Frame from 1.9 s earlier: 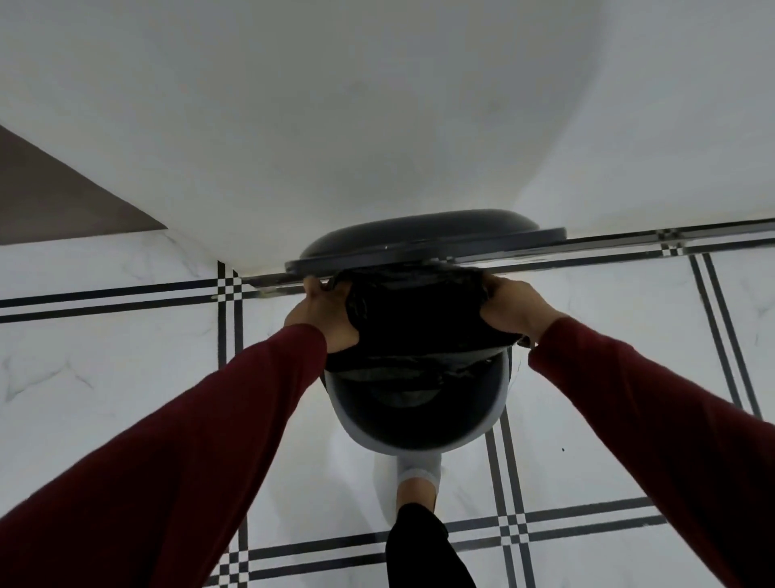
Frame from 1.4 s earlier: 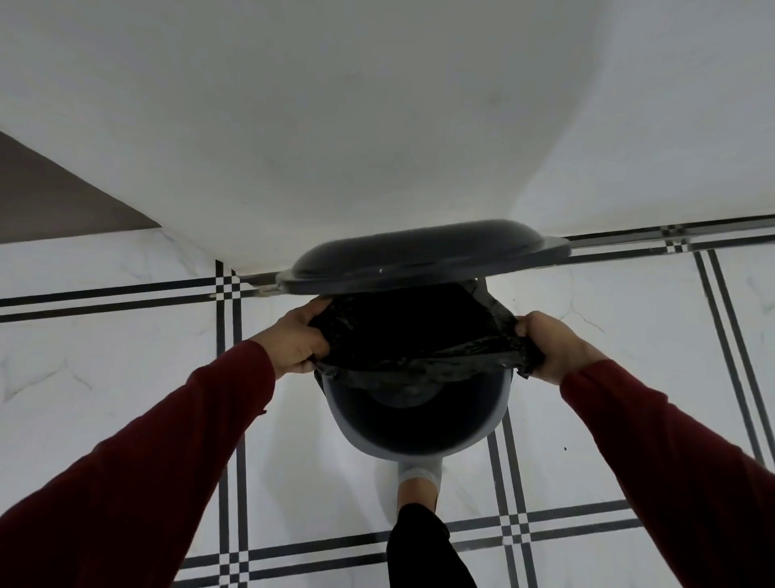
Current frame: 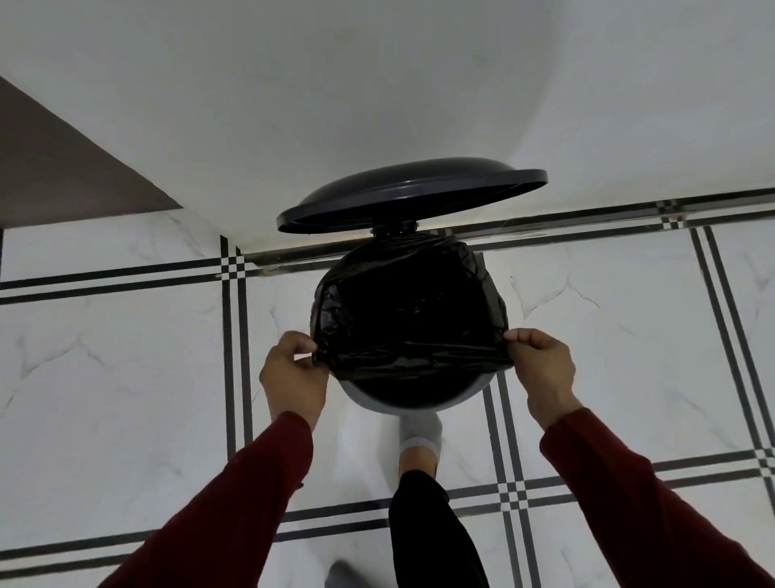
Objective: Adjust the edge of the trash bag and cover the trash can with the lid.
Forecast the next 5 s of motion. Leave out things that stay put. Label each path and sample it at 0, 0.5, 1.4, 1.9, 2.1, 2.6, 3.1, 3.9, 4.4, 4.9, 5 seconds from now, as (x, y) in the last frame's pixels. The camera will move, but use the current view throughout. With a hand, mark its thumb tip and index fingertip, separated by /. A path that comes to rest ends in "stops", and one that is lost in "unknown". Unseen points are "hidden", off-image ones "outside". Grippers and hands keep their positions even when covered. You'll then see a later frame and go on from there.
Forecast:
black trash bag: (409, 309) (410, 315) (409, 324) stops
left hand: (321, 364)/(319, 350) (348, 384)/(341, 359) (345, 399)/(331, 372) (341, 397)/(344, 386) (346, 397)/(352, 385) (348, 398)/(349, 380) (348, 400)/(342, 385) (377, 420)/(363, 378) (382, 414)/(359, 382) (327, 369)/(332, 367) (325, 353)/(336, 353)
right hand: (515, 351)/(506, 337) (505, 379)/(488, 364) (493, 392)/(480, 371) (495, 378)/(482, 362) (485, 392)/(472, 359) (484, 384)/(474, 356) (485, 389)/(479, 362) (479, 399)/(474, 367) (480, 401)/(476, 367) (498, 356)/(488, 359) (498, 349)/(485, 349)

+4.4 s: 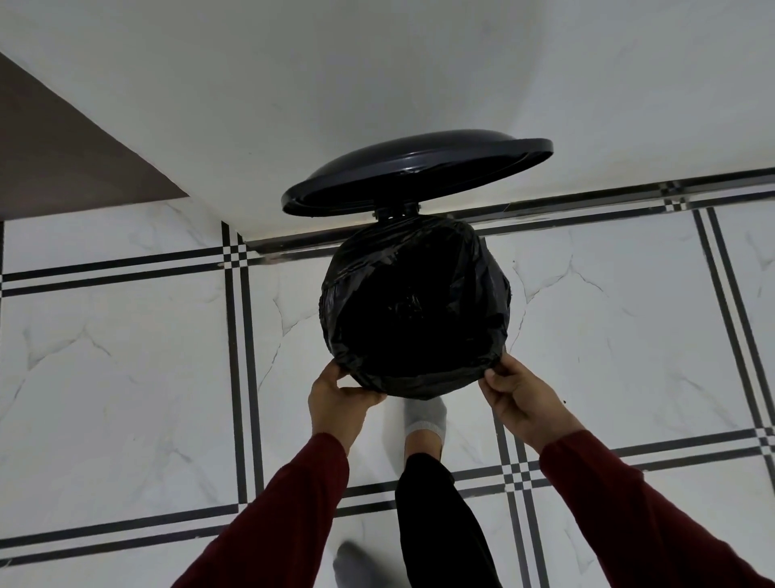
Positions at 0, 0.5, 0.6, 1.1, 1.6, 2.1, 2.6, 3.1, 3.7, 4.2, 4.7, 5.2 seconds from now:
left hand: (388, 394)/(365, 364) (333, 351)/(339, 349) (331, 335)/(342, 335) (333, 336)/(335, 334) (328, 320)/(332, 327) (329, 316)/(340, 321) (340, 333)/(344, 331) (314, 296)/(297, 302) (340, 255)/(343, 251) (341, 259)/(348, 267) (340, 254)/(343, 276) (332, 253)/(339, 275)
right hand: (484, 381)/(480, 348) (502, 336)/(492, 339) (502, 329)/(489, 329) (498, 311)/(491, 313) (500, 304)/(501, 307) (504, 283)/(493, 294) (494, 309)/(497, 307) (521, 284)/(520, 288) (455, 232)/(454, 227) (462, 231)/(458, 241) (453, 215)/(464, 247) (403, 312)/(406, 316)

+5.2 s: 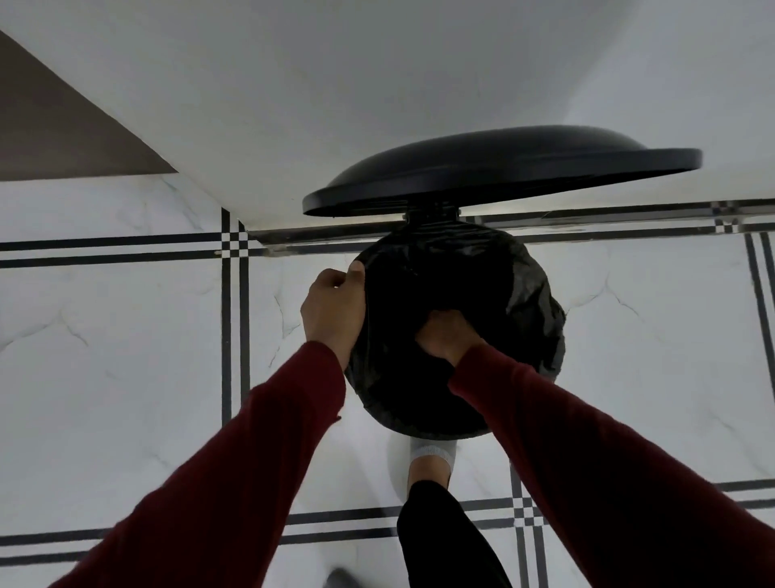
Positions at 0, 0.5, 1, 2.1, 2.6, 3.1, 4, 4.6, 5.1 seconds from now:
left hand: (353, 261)/(359, 287) (354, 260)/(356, 279) (357, 260)/(357, 282) (355, 269)/(345, 275) (345, 281)/(348, 273) (344, 281)/(348, 275) (322, 338)/(340, 346) (357, 365)/(362, 361) (339, 350)/(372, 362)
right hand: (425, 330)/(427, 334) (416, 330)/(419, 331) (437, 319)/(432, 319) (414, 319)/(416, 325) (468, 259)/(488, 217) (522, 272)/(538, 235) (561, 351)/(555, 348) (553, 344)/(543, 346) (557, 362)/(537, 364)

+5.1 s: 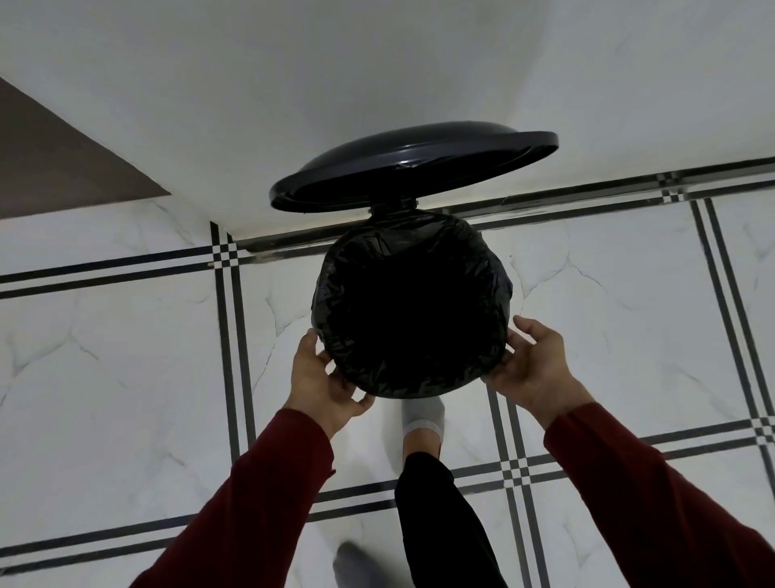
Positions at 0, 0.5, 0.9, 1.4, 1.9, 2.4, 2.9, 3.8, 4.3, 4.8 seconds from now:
black trash bag: (412, 304) (412, 304) (411, 304) (414, 304) (413, 303) (415, 303) (417, 302) (416, 302) (459, 288) (459, 288)
dark grey trash can lid: (413, 165) (413, 165) (413, 165) (413, 165) (413, 165) (413, 165) (413, 165) (413, 165) (413, 165) (438, 189)
left hand: (319, 330)/(351, 339) (319, 353)/(355, 354) (338, 356)/(343, 344) (336, 340)/(337, 338) (324, 339)/(334, 338) (332, 323)/(347, 325) (329, 311)/(352, 322) (320, 322)/(343, 332) (351, 218)/(304, 164) (434, 230)/(415, 176)
right hand: (508, 322)/(492, 326) (498, 330)/(486, 324) (513, 309)/(503, 312) (501, 308)/(497, 304) (510, 290)/(497, 300) (505, 288)/(488, 309) (498, 273)/(474, 299) (517, 309)/(496, 322) (548, 192)/(588, 138) (478, 202)/(474, 157)

